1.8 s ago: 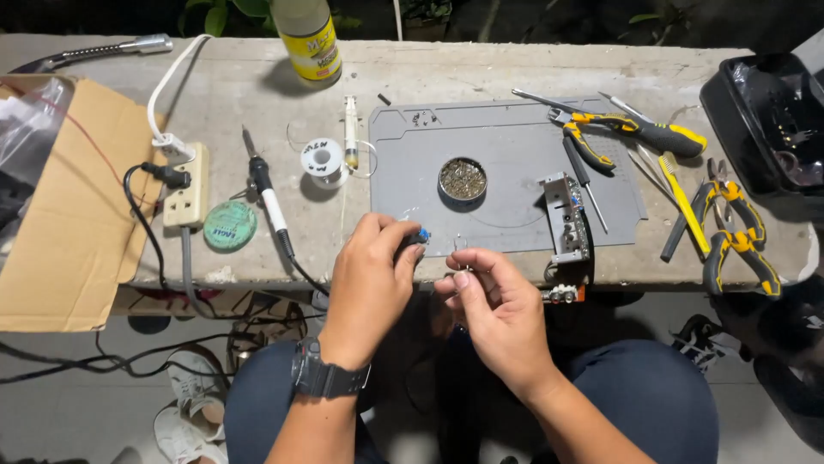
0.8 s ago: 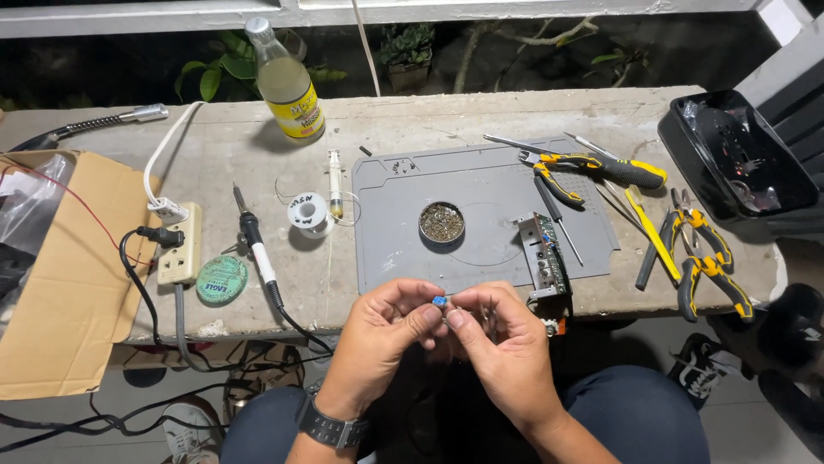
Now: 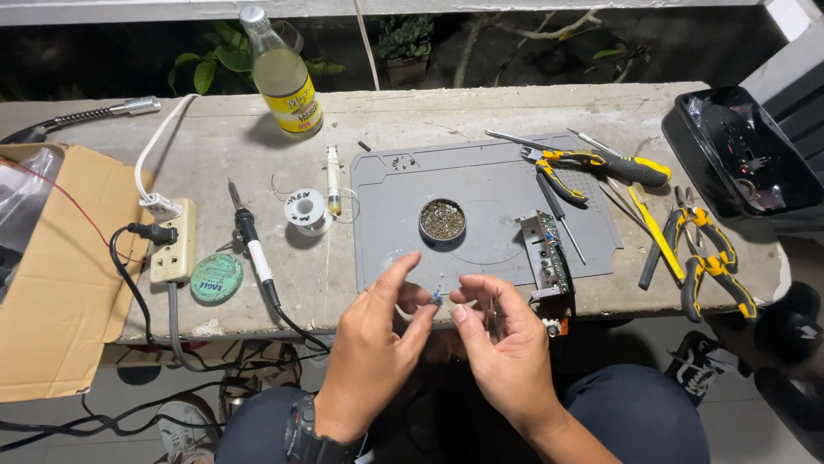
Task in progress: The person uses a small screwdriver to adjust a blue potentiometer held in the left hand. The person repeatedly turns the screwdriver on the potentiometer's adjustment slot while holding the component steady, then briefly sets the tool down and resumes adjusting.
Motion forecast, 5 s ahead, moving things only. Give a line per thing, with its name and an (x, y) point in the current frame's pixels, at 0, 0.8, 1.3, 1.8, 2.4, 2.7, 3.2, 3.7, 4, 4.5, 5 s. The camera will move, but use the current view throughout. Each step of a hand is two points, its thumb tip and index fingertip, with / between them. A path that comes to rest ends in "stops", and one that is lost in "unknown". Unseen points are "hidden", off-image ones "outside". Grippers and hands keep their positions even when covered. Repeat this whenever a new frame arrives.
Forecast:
thin metal tweezers: (494, 320) (499, 314) (480, 321) (477, 328) (480, 326) stops
left hand: (430, 309)/(417, 257) (435, 314)/(416, 257) (421, 310)/(406, 271) (426, 313)/(416, 276) (425, 316)/(421, 284) (430, 315)/(432, 315) (431, 309)/(433, 321) (430, 314)/(430, 318) (433, 317)/(434, 314) (426, 311)/(423, 327) (426, 318)/(429, 317)
right hand: (458, 311)/(462, 282) (468, 312)/(464, 286) (456, 330)/(450, 301) (453, 328)/(448, 307) (456, 327)/(447, 308) (459, 327)/(452, 310) (458, 328)/(454, 311) (458, 326)/(452, 310) (460, 324)/(456, 308) (454, 330)/(450, 313) (453, 329)/(451, 314)

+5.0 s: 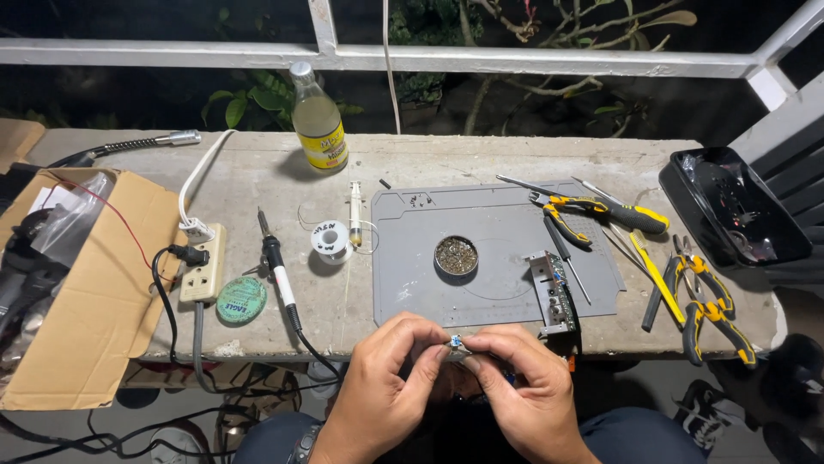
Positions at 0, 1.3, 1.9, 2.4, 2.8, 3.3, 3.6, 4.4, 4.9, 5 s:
small blue potentiometer: (456, 342) (451, 342) (453, 337) (451, 331) (451, 332) (438, 328) (441, 330) (446, 332) (443, 339) (442, 340)
left hand: (442, 346)/(445, 345) (442, 337)/(448, 337) (444, 334)/(450, 333) (442, 328)/(438, 334) (440, 325)/(445, 326) (432, 312)/(432, 325) (434, 315)/(434, 325) (439, 321)/(441, 328) stops
right hand: (466, 359)/(465, 344) (479, 358)/(477, 346) (483, 349)/(476, 344) (482, 346)/(477, 335) (480, 347)/(477, 337) (473, 348)/(470, 336) (473, 346)/(470, 336) (471, 348)/(468, 336) (475, 352)/(471, 347) (473, 357)/(466, 349)

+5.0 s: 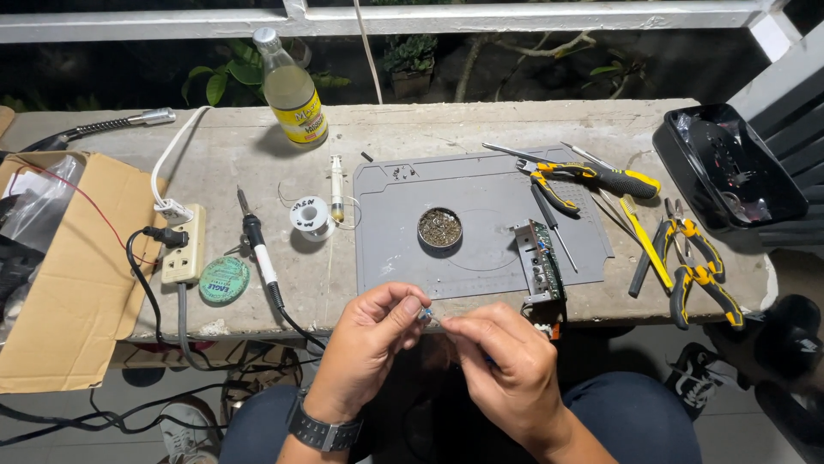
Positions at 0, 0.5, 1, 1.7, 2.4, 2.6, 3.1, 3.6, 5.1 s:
small blue potentiometer: (425, 314) (424, 309) (429, 314) (424, 312) (421, 311) (419, 309) (425, 311) (429, 306) (415, 298)

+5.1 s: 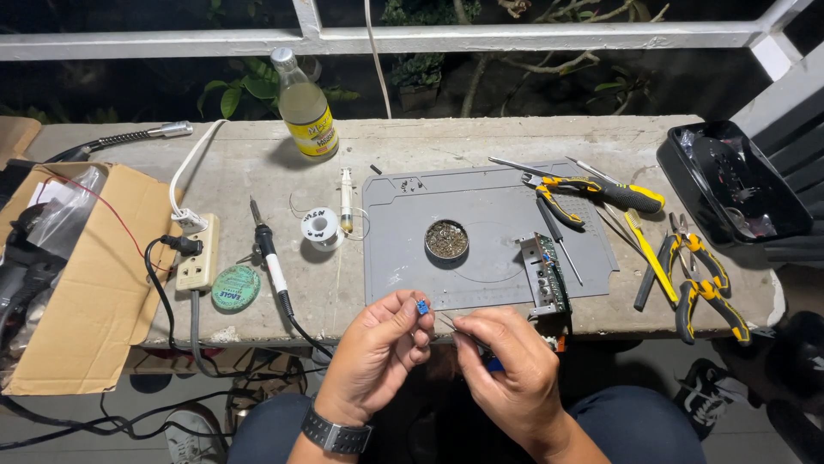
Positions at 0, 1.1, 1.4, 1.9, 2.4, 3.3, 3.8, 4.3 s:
small blue potentiometer: (422, 307) (428, 304) (426, 303) (430, 304) (432, 311) (473, 374) hidden hidden
thin metal tweezers: (467, 334) (468, 336) (467, 336) (480, 331) (484, 336) (509, 335) (513, 334) (489, 326)
left hand: (418, 302)/(424, 304) (422, 308)/(435, 293) (420, 307)/(431, 289) (419, 304)/(431, 291) (430, 316)/(434, 302) (471, 380)/(485, 361) unknown
right hand: (459, 328)/(457, 324) (456, 331)/(457, 322) (458, 330)/(456, 321) (468, 327)/(467, 308) (466, 328)/(470, 308) (482, 322)/(489, 292) (486, 325)/(489, 303) (477, 327)/(467, 286)

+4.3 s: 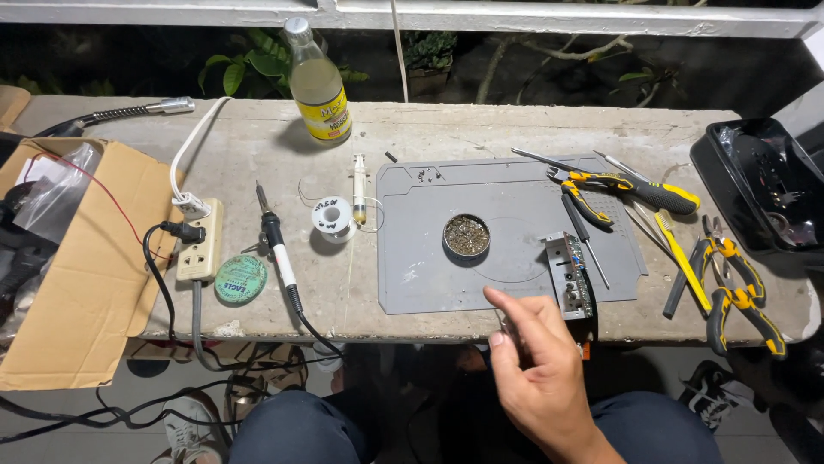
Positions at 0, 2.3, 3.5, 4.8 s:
small blue potentiometer: hidden hidden (487, 357) (462, 319)
thin metal tweezers: (511, 333) (470, 315) (531, 363) (543, 318)
right hand: (497, 334)/(488, 290) (477, 322)/(476, 299) (496, 352)/(493, 345) (520, 325)/(505, 306)

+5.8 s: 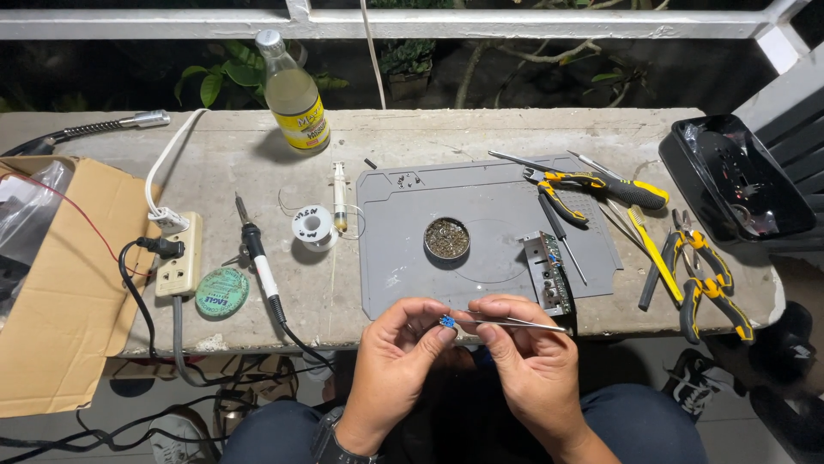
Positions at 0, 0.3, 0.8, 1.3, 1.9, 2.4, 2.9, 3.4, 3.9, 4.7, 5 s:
small blue potentiometer: (447, 321) (447, 320) (450, 322) (450, 322) (435, 314) (423, 308) stops
thin metal tweezers: (514, 322) (512, 322) (513, 325) (503, 347) (497, 326) (477, 306) (471, 305) (462, 308) stops
left hand: (452, 330)/(448, 313) (452, 330)/(447, 310) (447, 327)/(448, 311) (447, 326)/(448, 313) (411, 309)/(418, 297) (421, 300)/(428, 296) (421, 313)/(423, 300) (419, 311)/(421, 301) stops
right hand: (483, 330)/(483, 312) (480, 330)/(481, 312) (480, 331)/(479, 313) (470, 335)/(473, 322) (469, 324)/(467, 310) (457, 310)/(457, 298) (456, 310)/(459, 300) (447, 314)/(455, 305) stops

